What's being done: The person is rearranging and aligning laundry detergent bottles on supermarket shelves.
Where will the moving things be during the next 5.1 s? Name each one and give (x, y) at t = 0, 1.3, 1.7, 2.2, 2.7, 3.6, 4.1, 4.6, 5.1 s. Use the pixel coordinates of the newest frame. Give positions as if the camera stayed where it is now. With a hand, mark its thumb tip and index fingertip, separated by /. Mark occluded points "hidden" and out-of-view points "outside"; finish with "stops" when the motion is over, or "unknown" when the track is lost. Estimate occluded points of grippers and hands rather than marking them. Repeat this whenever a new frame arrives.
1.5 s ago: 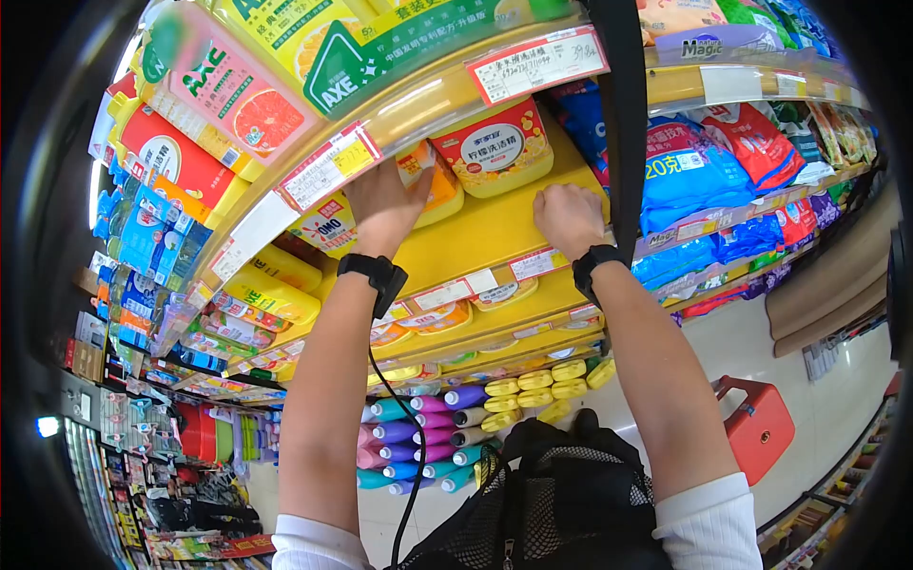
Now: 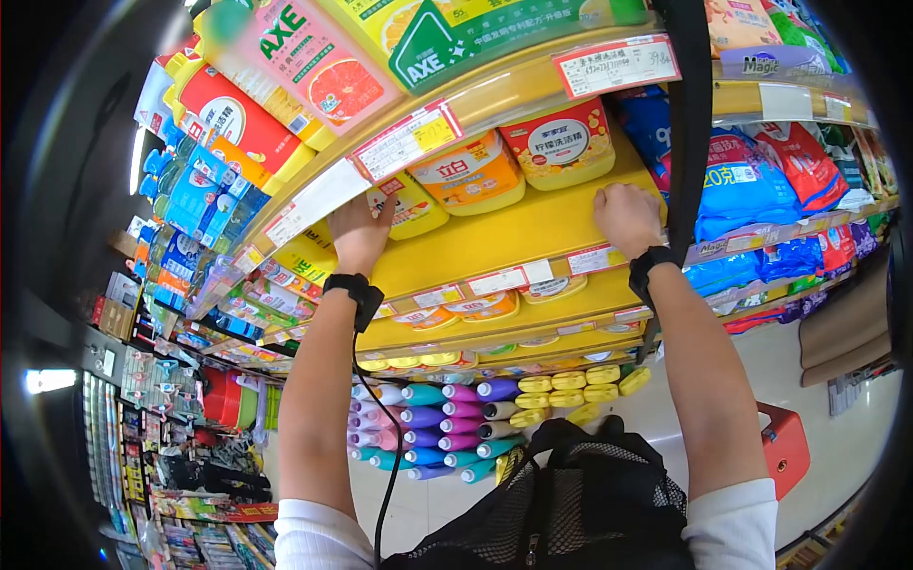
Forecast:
yellow OMO detergent jug: (404, 208) (402, 210) (401, 215) (402, 228) (390, 232) (394, 235) stops
red-labelled lemon dish soap jug: (561, 144) (561, 144) (561, 144) (561, 144) (562, 147) (492, 177) (477, 179) (485, 187) (485, 187)
left hand: (395, 203)/(365, 175) (409, 187)/(384, 153) (404, 209)/(377, 163) (401, 224)/(363, 179) (406, 267)/(347, 253) (395, 256)/(369, 238) (394, 249)/(384, 232) (396, 273)/(375, 253) (399, 271)/(379, 252)
right hand: (603, 196)/(611, 204) (603, 192)/(612, 205) (603, 193)/(612, 204) (601, 192)/(613, 202) (587, 168)/(620, 126) (485, 172)/(514, 134) (481, 187)/(512, 149) (549, 219)/(550, 201) (551, 211)/(551, 205)

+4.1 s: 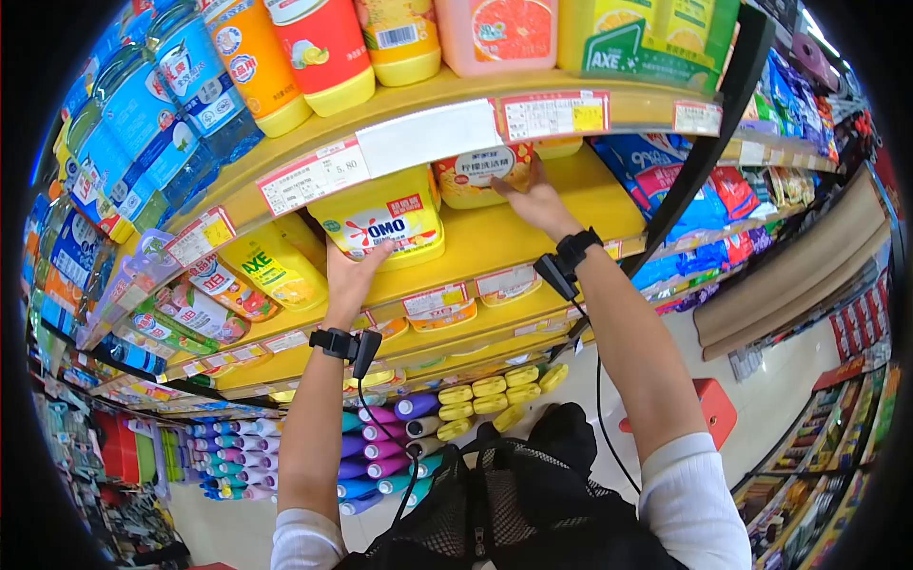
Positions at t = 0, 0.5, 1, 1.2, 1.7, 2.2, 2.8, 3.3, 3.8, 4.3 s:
left hand: (389, 242)/(368, 222) (392, 271)/(352, 248) (393, 269)/(353, 248) (391, 270)/(354, 244) (389, 267)/(357, 237) stops
right hand: (493, 181)/(520, 150) (541, 220)/(540, 204) (548, 212)/(547, 207) stops

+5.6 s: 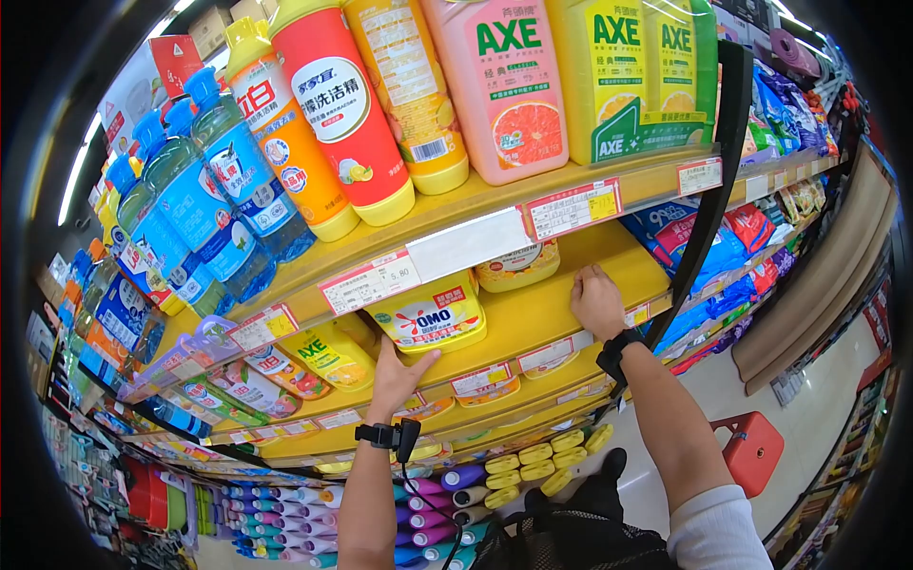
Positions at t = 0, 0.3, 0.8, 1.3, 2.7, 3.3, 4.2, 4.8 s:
yellow OMO detergent jug: (431, 315) (431, 315) (432, 314) (448, 313) (500, 299) (592, 261) (593, 238) (600, 239)

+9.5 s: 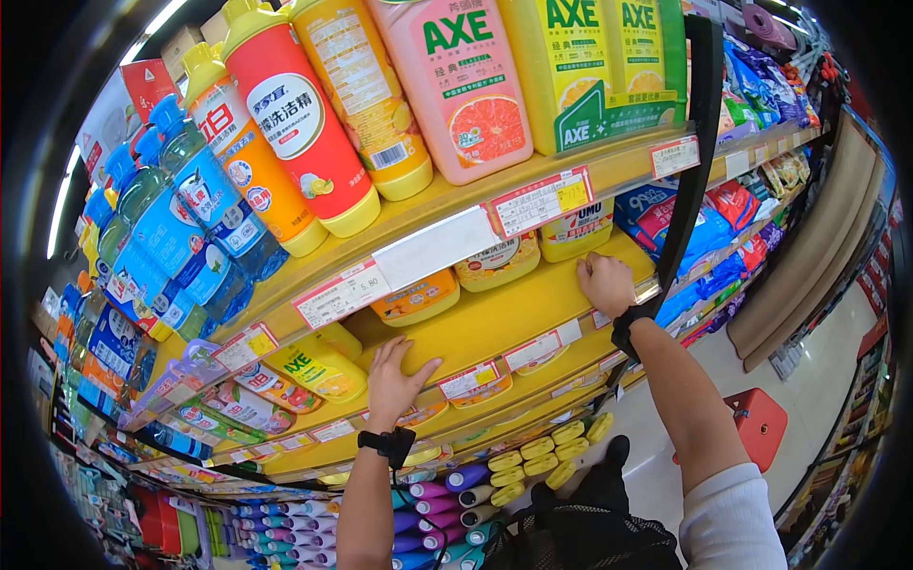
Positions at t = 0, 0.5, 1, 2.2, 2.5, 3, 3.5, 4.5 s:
orange Liby detergent jug: (417, 298) (417, 298) (417, 298) (439, 289) (436, 292) (426, 296) (437, 321) (414, 321)
left hand: (436, 364)/(410, 344) (436, 364)/(410, 344) (436, 364)/(410, 344) (435, 300)/(406, 262) (446, 274)/(424, 240) (451, 251)/(428, 217) (443, 294)/(418, 251) (418, 350)/(397, 332)

